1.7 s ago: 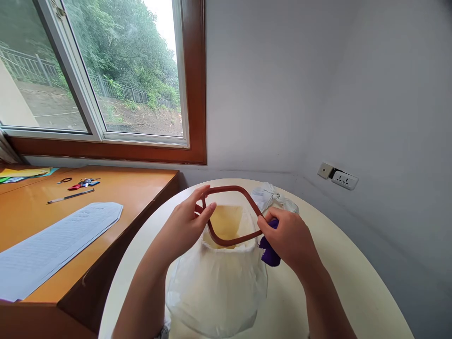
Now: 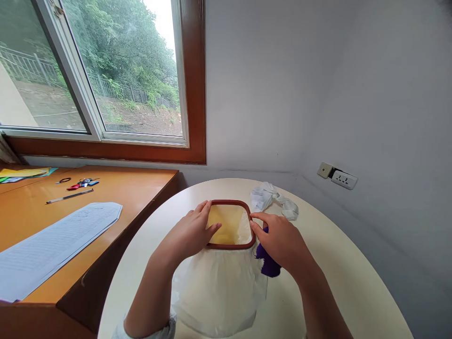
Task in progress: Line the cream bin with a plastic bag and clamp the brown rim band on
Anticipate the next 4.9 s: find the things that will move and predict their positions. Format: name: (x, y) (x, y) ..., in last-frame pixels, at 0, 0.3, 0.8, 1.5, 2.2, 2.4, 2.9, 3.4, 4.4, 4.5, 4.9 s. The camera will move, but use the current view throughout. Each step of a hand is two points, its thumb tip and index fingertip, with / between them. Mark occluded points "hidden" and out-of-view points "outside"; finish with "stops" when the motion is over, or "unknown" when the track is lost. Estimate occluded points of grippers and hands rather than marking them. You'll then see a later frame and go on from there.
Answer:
brown rim band: (230, 224) (230, 226) (231, 226) (231, 226) (230, 228) (230, 228) (230, 228) (230, 228) (251, 237) (261, 234) (267, 237)
cream plastic bin: (227, 250) (227, 250) (227, 250) (227, 250) (227, 250) (227, 250) (227, 250) (227, 253) (248, 259) (256, 260) (260, 263)
large white plastic bag: (220, 279) (220, 279) (220, 279) (220, 279) (220, 279) (220, 279) (220, 279) (221, 281) (245, 289) (254, 289) (252, 288)
purple cloth: (268, 258) (270, 261) (272, 267) (271, 267) (270, 268) (270, 268) (271, 266) (271, 265) (283, 260) (283, 264) (295, 299)
right hand: (255, 220)/(250, 217) (255, 223)/(249, 218) (256, 227)/(249, 215) (254, 227)/(249, 217) (254, 228)/(248, 217) (254, 228)/(248, 217) (255, 228)/(249, 219) (256, 227)/(249, 219) (269, 221)/(263, 219) (269, 224)/(263, 222) (268, 243)/(263, 245)

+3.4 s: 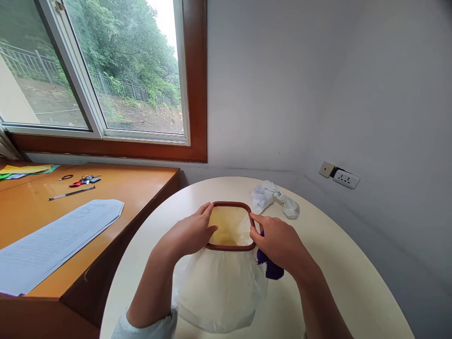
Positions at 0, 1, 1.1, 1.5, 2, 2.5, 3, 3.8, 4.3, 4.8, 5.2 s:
brown rim band: (231, 226) (252, 235) (263, 232) (268, 235) (270, 237) (315, 226) (315, 207) stops
cream plastic bin: (228, 250) (249, 257) (257, 258) (262, 260) (265, 261) (308, 252) (309, 229) stops
large white plastic bag: (222, 278) (246, 286) (255, 286) (253, 285) (255, 280) (301, 263) (304, 238) stops
purple cloth: (271, 263) (284, 258) (285, 262) (297, 296) (297, 321) (377, 303) (365, 259) (352, 302) (351, 296) (353, 297) (366, 315)
right hand: (257, 225)/(250, 217) (270, 219)/(264, 217) (270, 222)/(264, 220) (269, 241)/(263, 243) (277, 272)/(284, 274) (353, 259)/(345, 252) (346, 227)/(339, 219) (360, 285)/(367, 266) (340, 300)/(341, 278) (341, 302)/(343, 280) (328, 322)/(310, 290)

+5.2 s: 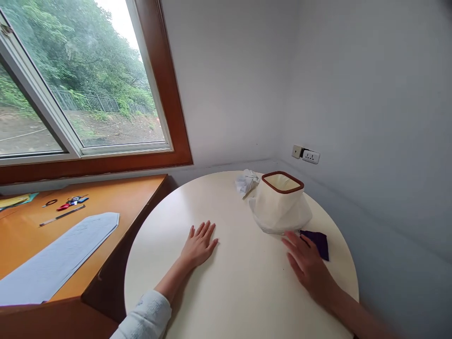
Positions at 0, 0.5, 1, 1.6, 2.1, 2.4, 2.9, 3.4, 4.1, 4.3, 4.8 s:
brown rim band: (282, 182) (282, 182) (282, 182) (282, 182) (282, 182) (282, 182) (281, 185) (253, 196) (235, 204) stops
cream plastic bin: (281, 200) (281, 200) (281, 200) (281, 200) (281, 200) (281, 200) (279, 203) (251, 212) (230, 214) stops
large white plastic bag: (280, 208) (280, 208) (280, 208) (280, 208) (280, 208) (280, 208) (275, 211) (248, 219) (225, 218) stops
right hand: (291, 254)/(279, 239) (228, 234)/(227, 220) (229, 234)/(227, 221) unknown

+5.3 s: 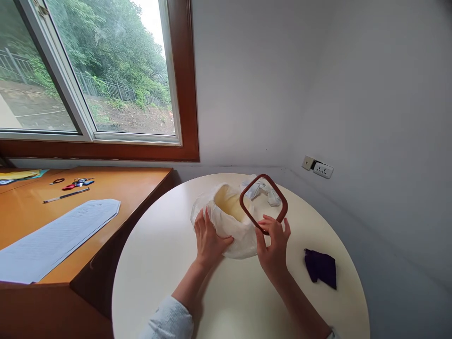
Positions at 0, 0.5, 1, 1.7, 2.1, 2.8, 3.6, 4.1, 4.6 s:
brown rim band: (263, 203) (294, 227) stops
large white plastic bag: (225, 223) (226, 222) (231, 222) (233, 226) (231, 214) (230, 215) (228, 191) (229, 200) (228, 239)
left hand: (230, 235)/(208, 206) (228, 231)/(198, 207) (235, 233)/(206, 208) (209, 229)/(209, 227) (195, 218)/(195, 216) (191, 210)/(193, 201) (190, 191)/(189, 165) (163, 196)/(167, 189) unknown
right hand: (259, 228)/(259, 231) (284, 229)/(285, 234) (262, 227)/(261, 221) (259, 232)/(259, 234) (267, 224)/(266, 222) (266, 219)/(264, 219) (270, 187)/(270, 184) (308, 203)/(305, 201) (283, 266)/(282, 273)

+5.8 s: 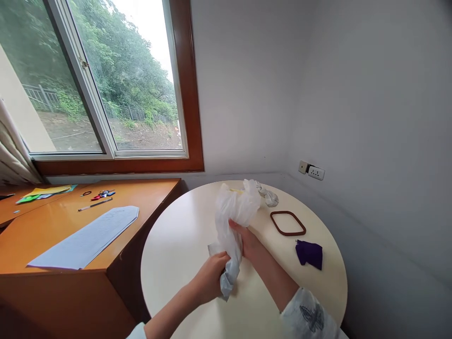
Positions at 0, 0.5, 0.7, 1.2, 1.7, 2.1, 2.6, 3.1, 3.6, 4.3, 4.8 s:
large white plastic bag: (232, 231) (229, 234) (219, 239) (179, 239) (176, 235) (180, 228) stops
left hand: (225, 282)/(225, 277) (200, 293)/(213, 282) (204, 263)/(204, 226) (178, 232)/(175, 209) (180, 222)/(177, 208) (191, 218)/(187, 209) (193, 218)/(188, 211) (193, 218)/(188, 211) (193, 218)/(189, 211) (199, 206)/(200, 201) (209, 219)/(210, 215)
right hand: (231, 219)/(223, 220) (248, 198)/(247, 195) (232, 204)/(230, 200) (216, 233)/(216, 219) (220, 250)/(216, 240) (219, 251)/(216, 243) (219, 250)/(215, 244) (219, 250)/(215, 245) (219, 249)/(216, 245) (219, 248)/(216, 245) (248, 226)/(246, 227)

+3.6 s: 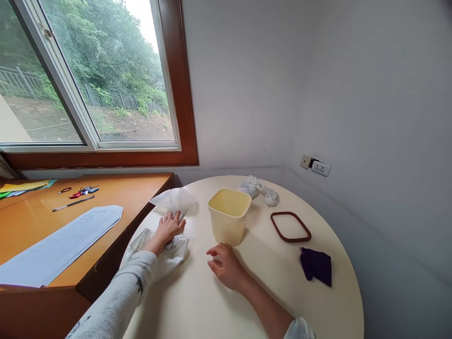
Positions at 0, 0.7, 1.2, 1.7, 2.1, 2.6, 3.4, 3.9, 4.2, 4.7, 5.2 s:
cream plastic bin: (229, 216) (229, 216) (229, 216) (230, 215) (229, 212) (224, 214) (220, 210) stops
small knotted white plastic bag: (259, 190) (259, 190) (259, 190) (259, 190) (259, 190) (259, 190) (259, 190) (256, 189) (255, 189) (257, 193) (256, 206)
left hand: (184, 220)/(179, 212) (190, 207)/(190, 201) (200, 225)/(201, 219) (210, 226)/(210, 219) (208, 220)/(207, 217) (202, 221)/(204, 222) (225, 237)/(227, 242) (235, 246)/(238, 252) (235, 244)/(239, 240) (231, 240)/(235, 233) (228, 238)/(231, 230)
right hand: (211, 262)/(207, 256) (211, 262)/(207, 258) (246, 236)/(243, 237) (256, 213)/(256, 205) (249, 210)/(244, 208) (247, 208)/(248, 203) (257, 194)/(270, 190) (258, 192)/(269, 187) (257, 192)/(261, 186) (257, 200)/(262, 191) (257, 218)/(260, 205)

